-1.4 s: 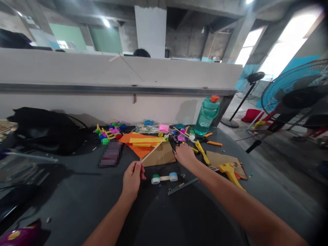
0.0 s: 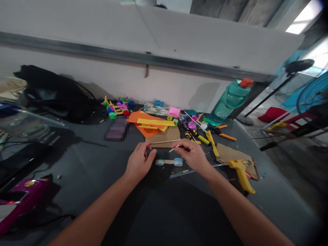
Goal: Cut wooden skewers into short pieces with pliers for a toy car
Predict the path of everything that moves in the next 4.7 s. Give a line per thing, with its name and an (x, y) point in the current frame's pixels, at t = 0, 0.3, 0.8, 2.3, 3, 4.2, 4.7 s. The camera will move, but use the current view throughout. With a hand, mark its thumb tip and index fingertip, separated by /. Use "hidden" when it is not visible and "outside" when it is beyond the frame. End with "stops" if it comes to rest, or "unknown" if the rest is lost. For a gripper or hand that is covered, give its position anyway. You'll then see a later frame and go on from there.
short wooden skewer piece: (173, 149) (168, 154) (167, 157) (164, 158) (165, 158) (170, 153) (165, 155)
left hand: (155, 151)/(153, 143) (164, 166)/(163, 152) (163, 165)/(163, 156) (163, 166)/(164, 158) (163, 165)/(163, 158) (164, 163)/(166, 162) (160, 159)/(160, 167)
right hand: (176, 148)/(172, 148) (170, 153)/(167, 152) (168, 156)/(165, 156) (167, 157)/(163, 155) (167, 158)/(163, 154) (171, 152)/(171, 147) (167, 157)/(164, 155)

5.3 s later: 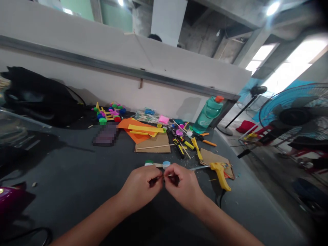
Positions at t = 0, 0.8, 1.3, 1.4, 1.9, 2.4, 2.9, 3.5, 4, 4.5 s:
short wooden skewer piece: (163, 176) (153, 157) (150, 155) (146, 158) (146, 159) (153, 158) (152, 156) (153, 159) (155, 156) (157, 156)
yellow and black cutting pliers: (178, 143) (178, 143) (178, 143) (178, 143) (184, 147) (188, 158) (174, 190) (169, 189) (174, 186) (173, 187)
left hand: (159, 178)/(157, 187) (153, 158)/(153, 166) (150, 156)/(151, 162) (149, 155)/(150, 162) (148, 157)/(150, 162) (153, 158)/(154, 166) (152, 157)/(151, 166) (152, 161)/(148, 170) (144, 154)/(149, 168) (149, 158)/(145, 170)
right hand: (168, 179)/(165, 179) (179, 152)/(181, 150) (184, 145)/(186, 141) (185, 144)/(186, 141) (182, 150)/(188, 141) (200, 177)/(182, 166) (180, 222)/(167, 197) (177, 220)/(165, 200) (178, 219)/(169, 197) (178, 221)/(169, 199)

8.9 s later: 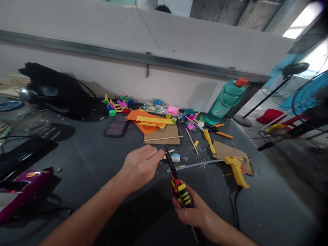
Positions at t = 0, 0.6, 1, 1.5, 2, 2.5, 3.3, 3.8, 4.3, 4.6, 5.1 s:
short wooden skewer piece: (167, 152) (168, 152) (169, 153) (169, 153) (168, 153) (168, 154) (170, 155) (170, 155) (170, 156) (169, 155) (147, 133)
yellow and black cutting pliers: (178, 184) (179, 183) (180, 184) (180, 183) (181, 179) (180, 180) (183, 184) (183, 182) (182, 182) (182, 181) (168, 186)
left hand: (158, 157)/(163, 156) (162, 156)/(164, 160) (163, 157)/(165, 160) (162, 158)/(166, 158) (162, 157)/(165, 159) (165, 156)/(165, 164) (168, 155)/(166, 167) (166, 156)/(166, 163) (163, 157)/(165, 159) (161, 156)/(163, 157) (145, 139)/(148, 142)
right hand: (180, 218)/(175, 198) (178, 216)/(173, 192) (179, 217)/(174, 195) (180, 217)/(174, 195) (182, 213)/(175, 190) (185, 215)/(175, 191) (190, 225)/(176, 197) (182, 215)/(176, 179) (185, 213)/(177, 186) (184, 210)/(176, 181) (177, 198)/(174, 172)

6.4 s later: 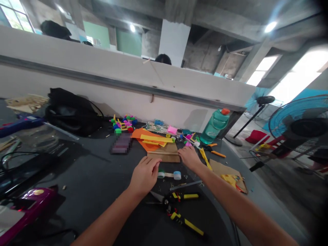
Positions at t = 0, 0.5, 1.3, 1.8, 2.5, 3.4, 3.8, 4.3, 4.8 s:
long wooden skewer: (164, 154) (172, 158) (158, 168) (148, 150) (152, 176) (151, 180) (153, 183) (149, 180) (149, 182)
short wooden skewer piece: (188, 164) (193, 154) stops
yellow and black cutting pliers: (171, 204) (171, 204) (174, 202) (178, 202) (191, 192) (189, 192) (189, 195) stops
left hand: (157, 164)/(162, 162) (155, 159)/(159, 154) (153, 152)/(155, 155) (150, 151)/(153, 153) (167, 169)/(164, 175) (169, 173)/(166, 179) (171, 174)/(169, 181) (169, 172)/(170, 175) (169, 176)/(172, 178)
right hand: (181, 154)/(179, 155) (192, 161)/(188, 162) (175, 213)/(173, 192) (195, 222)/(183, 189) (195, 215)/(183, 191) (193, 215)/(183, 195) (194, 222)/(190, 209) (192, 220)/(184, 204) (194, 222)/(185, 205)

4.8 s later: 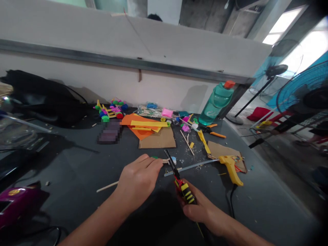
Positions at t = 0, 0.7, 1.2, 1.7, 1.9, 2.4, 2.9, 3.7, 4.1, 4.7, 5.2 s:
long wooden skewer: (133, 176) (130, 175) (137, 180) (129, 179) (130, 179) (136, 179) (130, 183) (157, 168) (160, 168) stops
left hand: (158, 166)/(163, 167) (158, 164)/(159, 169) (164, 164)/(161, 174) (157, 166)/(159, 171) (156, 168)/(160, 172) (160, 166)/(161, 174) (160, 166)/(159, 175) (161, 166)/(157, 177) stops
right hand: (185, 214)/(177, 195) (182, 214)/(176, 195) (185, 218)/(176, 197) (181, 213)/(174, 198) (182, 215)/(174, 199) (182, 215)/(175, 197) (180, 211)/(172, 197) (179, 212)/(172, 200) (182, 211)/(172, 199) (181, 213)/(171, 200) (181, 215)/(172, 202)

